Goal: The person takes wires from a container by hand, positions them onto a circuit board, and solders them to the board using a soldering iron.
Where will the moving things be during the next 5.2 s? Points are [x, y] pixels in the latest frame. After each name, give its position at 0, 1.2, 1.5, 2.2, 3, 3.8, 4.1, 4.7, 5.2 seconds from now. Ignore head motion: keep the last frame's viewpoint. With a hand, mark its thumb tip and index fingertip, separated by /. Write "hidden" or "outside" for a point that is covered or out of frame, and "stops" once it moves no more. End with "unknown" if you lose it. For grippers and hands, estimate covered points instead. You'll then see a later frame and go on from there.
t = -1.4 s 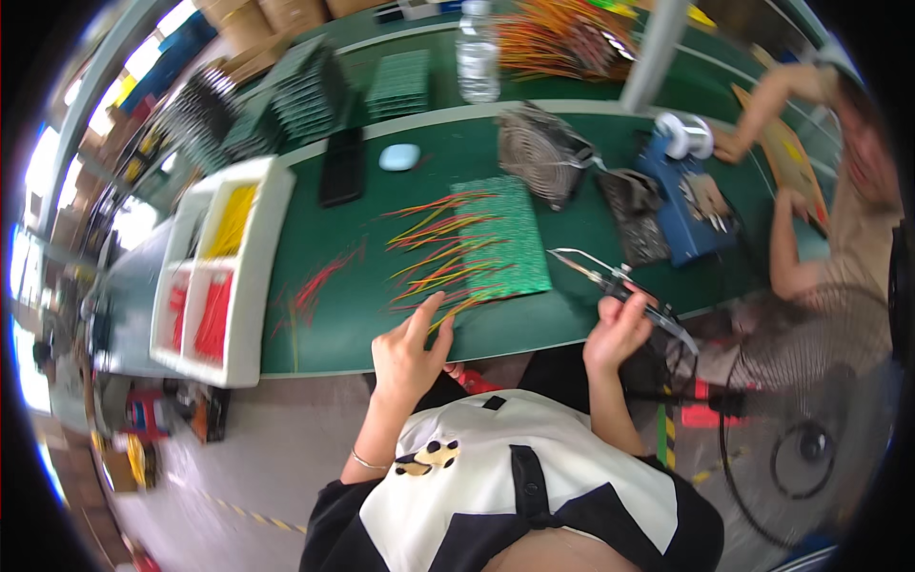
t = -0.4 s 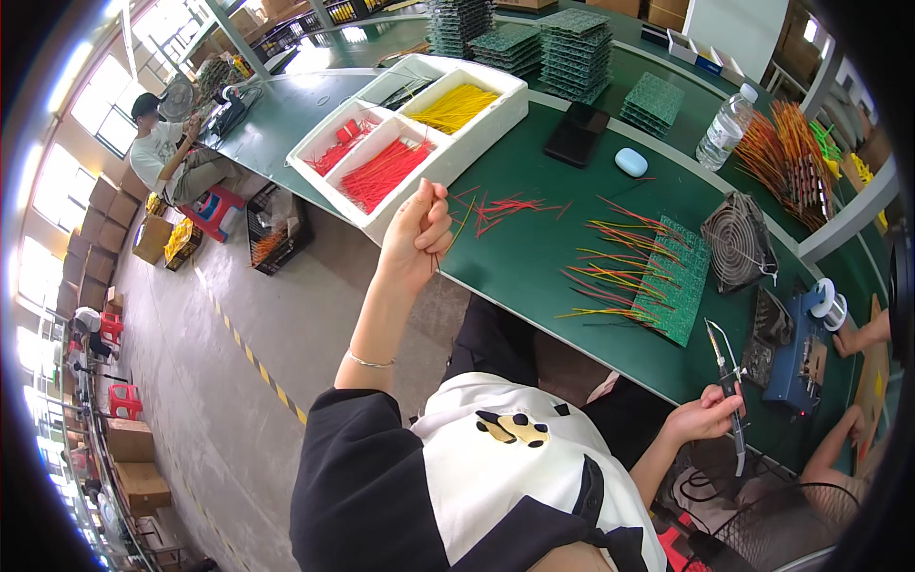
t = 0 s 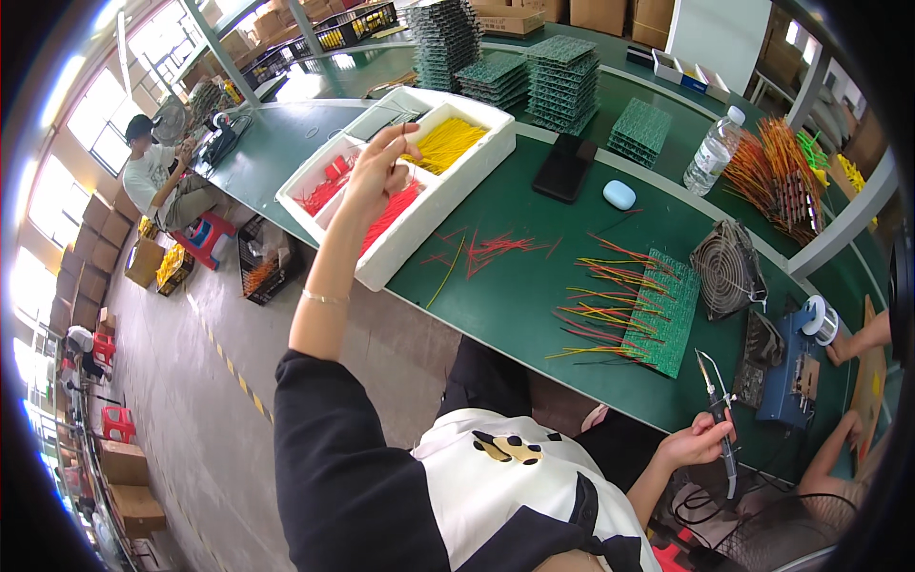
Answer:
bunch of yellow wires: hidden hidden hidden hidden [445, 114] [430, 105] [431, 104] [515, 104] [667, 132]
left hand: [402, 139]/[417, 131] [384, 114]/[385, 112] [379, 117]/[379, 113] [426, 109]/[426, 102] [447, 112]/[450, 110] [432, 100]/[433, 102] [433, 102]/[436, 102] [406, 62]/[414, 67] [678, 144]/[676, 144]

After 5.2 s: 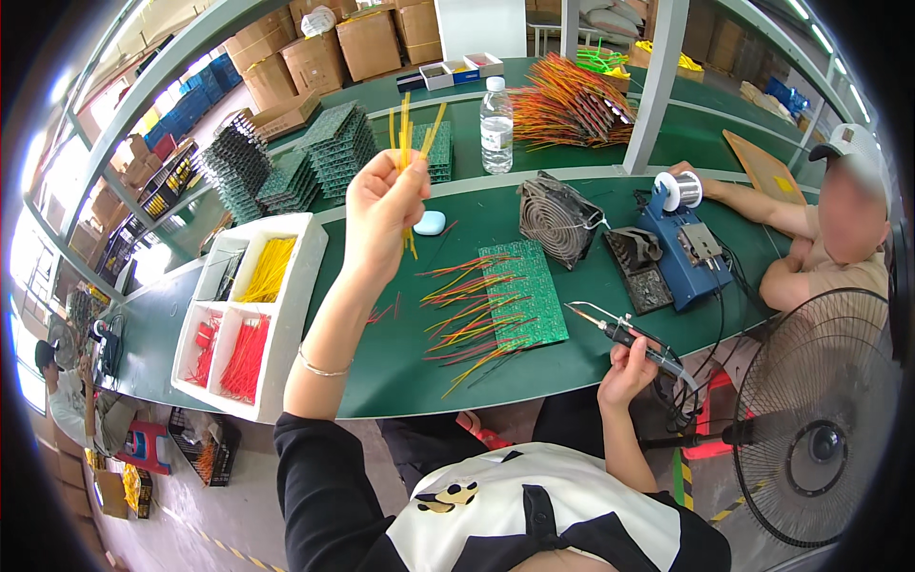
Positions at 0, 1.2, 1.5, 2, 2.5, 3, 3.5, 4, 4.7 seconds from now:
soldering iron: [626, 337] [627, 322] [612, 317] [600, 323] stops
bunch of yellow wires: [406, 160] [503, 284] [508, 292] [508, 294] [501, 297] [501, 298] [504, 297] [505, 297] [497, 298]
left hand: [420, 163]/[421, 163] [510, 292]/[504, 286] [507, 299]/[504, 294] [514, 304]/[511, 295] stops
right hand: [641, 341]/[633, 334] [632, 327]/[631, 323] [620, 315]/[614, 317] [608, 322]/[608, 324] [603, 325]/[604, 328] [604, 323]/[605, 326] [608, 325]/[609, 326] [605, 326]/[606, 329] [603, 324]/[601, 329]

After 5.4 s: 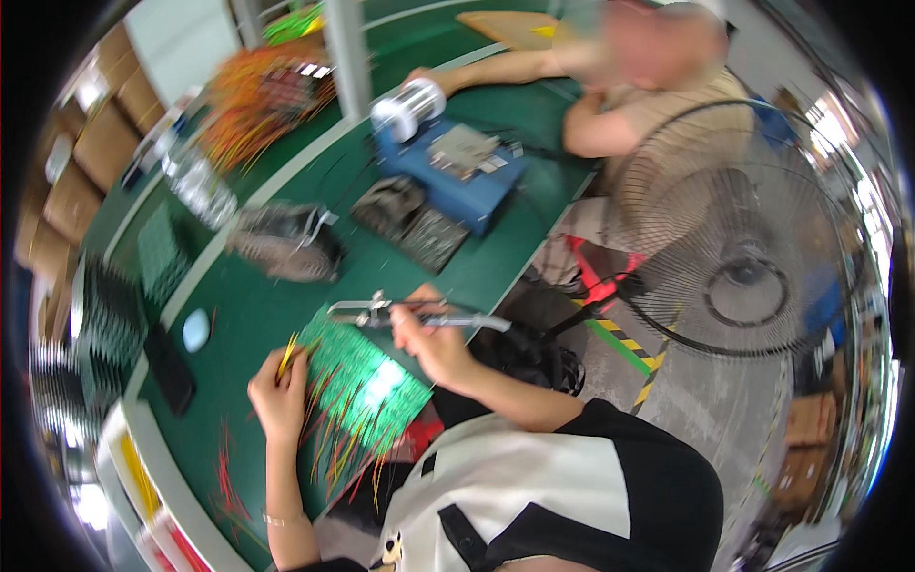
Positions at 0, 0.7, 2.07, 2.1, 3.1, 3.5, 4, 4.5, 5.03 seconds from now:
soldering iron: [400, 316] [396, 308] [415, 301] [411, 301] [421, 296] [431, 288] [414, 301] [401, 295] [389, 295]
bunch of yellow wires: [287, 356] [272, 349] [190, 367] [191, 371] [302, 369] outside outside [265, 324] [265, 324]
green circuit board with wires: [363, 382] [363, 382] [363, 382] [363, 382] [319, 360] stops
left hand: [300, 360]/[296, 353] [287, 354]/[273, 345] [204, 366]/[201, 366] [200, 369]/[197, 368] [352, 395]/[302, 363] outside unknown
right hand: [396, 314]/[398, 314] [393, 309]/[394, 312] [409, 297]/[411, 299] [411, 297]/[413, 299] [421, 292]/[426, 297] [436, 282]/[437, 289] [419, 296]/[421, 302] [405, 288]/[408, 293] [392, 286]/[390, 294]

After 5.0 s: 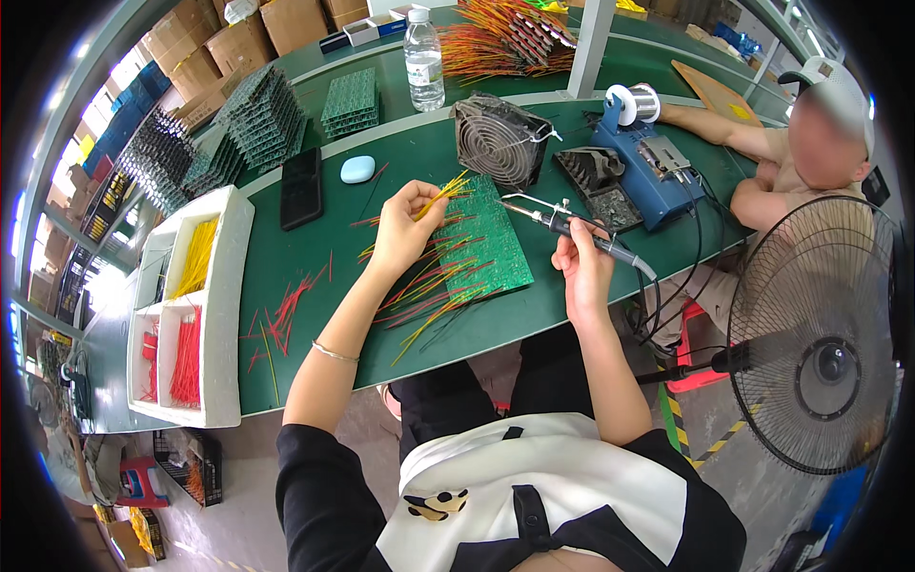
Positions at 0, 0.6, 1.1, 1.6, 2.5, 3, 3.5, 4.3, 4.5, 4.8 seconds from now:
soldering iron: [570, 227] [566, 225] [557, 227] [554, 227] [549, 228] [567, 224] [571, 222] [566, 249] stops
bunch of yellow wires: [443, 193] [450, 200] [457, 207] [461, 206] [462, 206] [459, 204] [360, 168] [466, 217] stops
left hand: [445, 202]/[440, 201] [455, 211]/[449, 207] [462, 212]/[456, 206] [462, 213]/[456, 205] [462, 214]/[457, 207] [462, 212]/[458, 204] [367, 178]/[366, 178] [468, 233]/[461, 227] stops
right hand: [578, 222]/[571, 228] [570, 217]/[568, 226] [562, 218]/[561, 228] [559, 219]/[559, 227] [555, 221]/[554, 228] [578, 218]/[576, 228] [576, 216]/[573, 227] [571, 238]/[572, 248] stops

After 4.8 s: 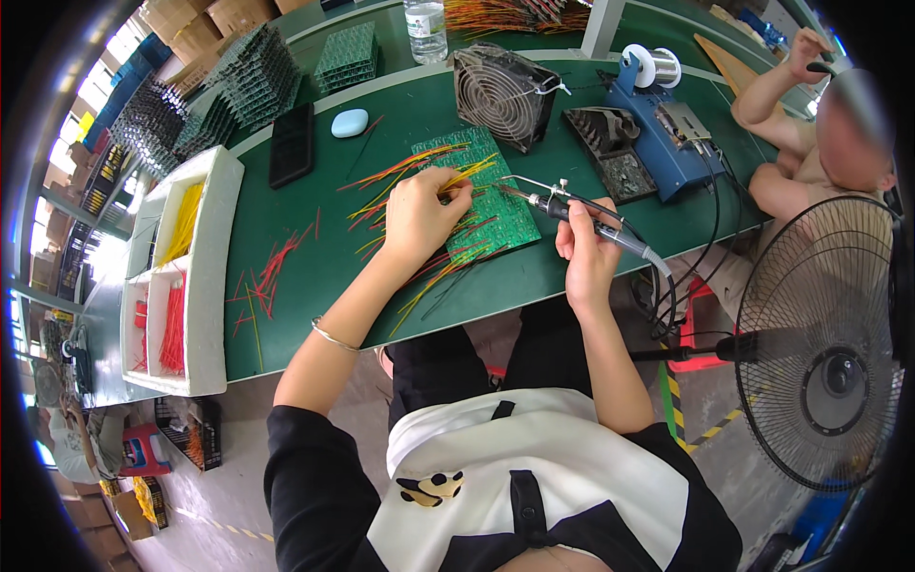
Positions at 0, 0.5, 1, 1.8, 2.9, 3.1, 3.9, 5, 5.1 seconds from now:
soldering iron: [569, 213] [569, 214] [580, 212] [568, 215] [566, 217] [571, 215] [563, 219] [613, 208] [610, 206]
left hand: [467, 191]/[460, 187] [468, 193]/[462, 186] [478, 185]/[469, 184] [460, 190]/[449, 193] [467, 192]/[459, 189] [467, 193]/[459, 190] [464, 192]/[457, 187] [445, 192]/[445, 186] [442, 188]/[442, 180]
right hand: [576, 204]/[575, 213] [577, 206]/[573, 214] [588, 203]/[586, 215] [571, 208]/[567, 218] [573, 208]/[571, 217] [579, 208]/[577, 214] [569, 210]/[569, 218] [630, 208]/[623, 209] [624, 205]/[618, 204]

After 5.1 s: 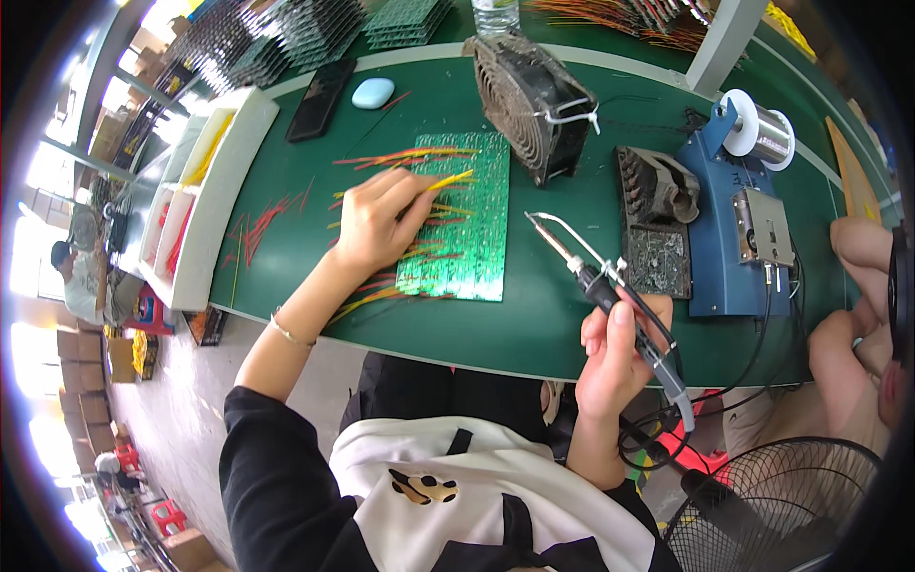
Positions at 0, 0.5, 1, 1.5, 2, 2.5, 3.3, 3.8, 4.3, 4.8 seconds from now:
soldering iron: [606, 297] [615, 291] [609, 291] [605, 285] [608, 293] [601, 286] [616, 284] [635, 292] [613, 287] [610, 292]
bunch of yellow wires: [448, 182] [438, 215] [412, 223] [407, 237] [410, 237] [421, 238] [436, 268] [462, 325] [460, 312] [381, 220]
left hand: [428, 195]/[430, 187] [423, 235]/[423, 220] [414, 234]/[410, 233] [408, 231]/[410, 227] [416, 235]/[409, 240] [418, 245]/[411, 249] [421, 271]/[422, 269] [444, 316]/[450, 313] [444, 303]/[452, 301] [379, 233]/[372, 238]
right hand: [622, 306]/[621, 298] [627, 299]/[623, 301] [603, 286]/[603, 293] [605, 278]/[601, 283] [609, 280]/[602, 288] [597, 281]/[593, 291] [620, 282]/[616, 289] [642, 293]/[636, 302] [620, 285]/[614, 295] [618, 291]/[607, 299]

